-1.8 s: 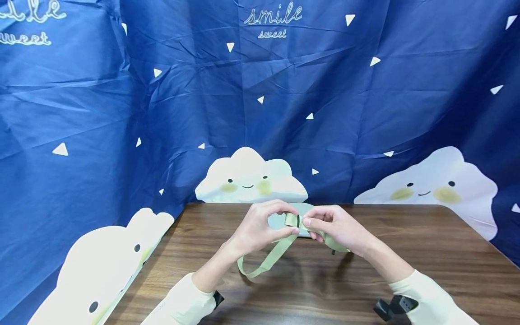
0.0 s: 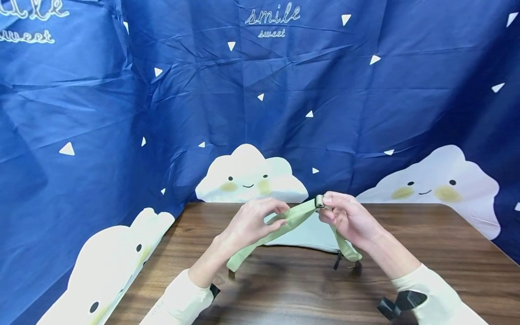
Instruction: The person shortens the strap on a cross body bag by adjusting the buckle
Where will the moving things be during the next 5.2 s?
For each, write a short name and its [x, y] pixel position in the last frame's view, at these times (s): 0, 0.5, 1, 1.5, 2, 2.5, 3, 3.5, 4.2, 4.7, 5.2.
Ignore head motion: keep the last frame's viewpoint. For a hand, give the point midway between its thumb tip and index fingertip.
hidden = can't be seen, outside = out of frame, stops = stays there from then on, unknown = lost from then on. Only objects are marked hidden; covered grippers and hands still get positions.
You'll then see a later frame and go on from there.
left hand: [292, 216] [302, 215] [303, 212] [304, 212] [303, 213] [301, 213] [302, 213] [305, 215] [306, 218] [284, 210] [277, 210]
right hand: [332, 205] [319, 216] [315, 211] [314, 213] [312, 215] [317, 216] [315, 219] [312, 220] [322, 210] [341, 194] [340, 195]

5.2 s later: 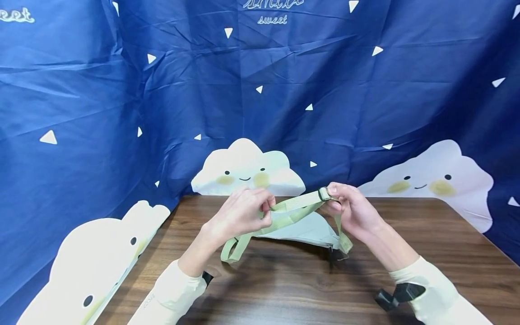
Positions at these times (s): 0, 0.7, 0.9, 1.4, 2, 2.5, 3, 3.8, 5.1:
left hand: [274, 209] [304, 213] [302, 214] [303, 216] [304, 217] [303, 217] [301, 216] [299, 219] [300, 215]
right hand: [338, 197] [308, 217] [312, 217] [312, 216] [311, 218] [313, 218] [315, 219] [324, 209] [317, 218]

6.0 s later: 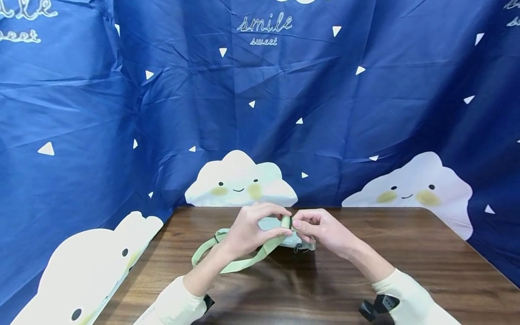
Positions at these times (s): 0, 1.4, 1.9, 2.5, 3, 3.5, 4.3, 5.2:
light green cross body bag with strap: [289, 238] [289, 228] [285, 229] [293, 227] [293, 229] [288, 230] [283, 225] [280, 227]
left hand: [295, 225] [292, 221] [297, 228] [291, 222] [282, 220] [299, 222] [290, 217] [293, 224]
right hand: [301, 229] [303, 224] [298, 226] [313, 212] [326, 201] [300, 221] [297, 221] [294, 221]

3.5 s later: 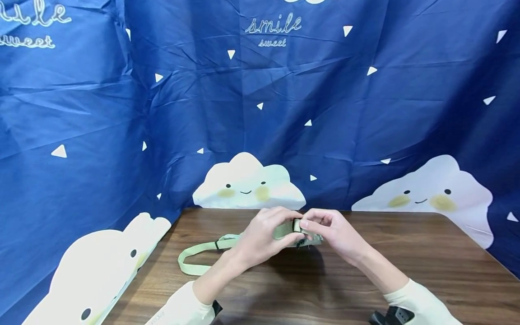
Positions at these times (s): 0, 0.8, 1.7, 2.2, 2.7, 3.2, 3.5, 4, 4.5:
light green cross body bag with strap: [296, 235] [291, 229] [287, 232] [294, 234] [297, 227] [298, 237] [314, 257] [331, 258] [353, 247]
left hand: [308, 227] [299, 221] [301, 228] [301, 223] [295, 220] [294, 216] [279, 203] [278, 216] [273, 204]
right hand: [309, 226] [305, 225] [302, 226] [307, 220] [321, 207] [329, 207] [338, 216] [375, 186] [401, 157]

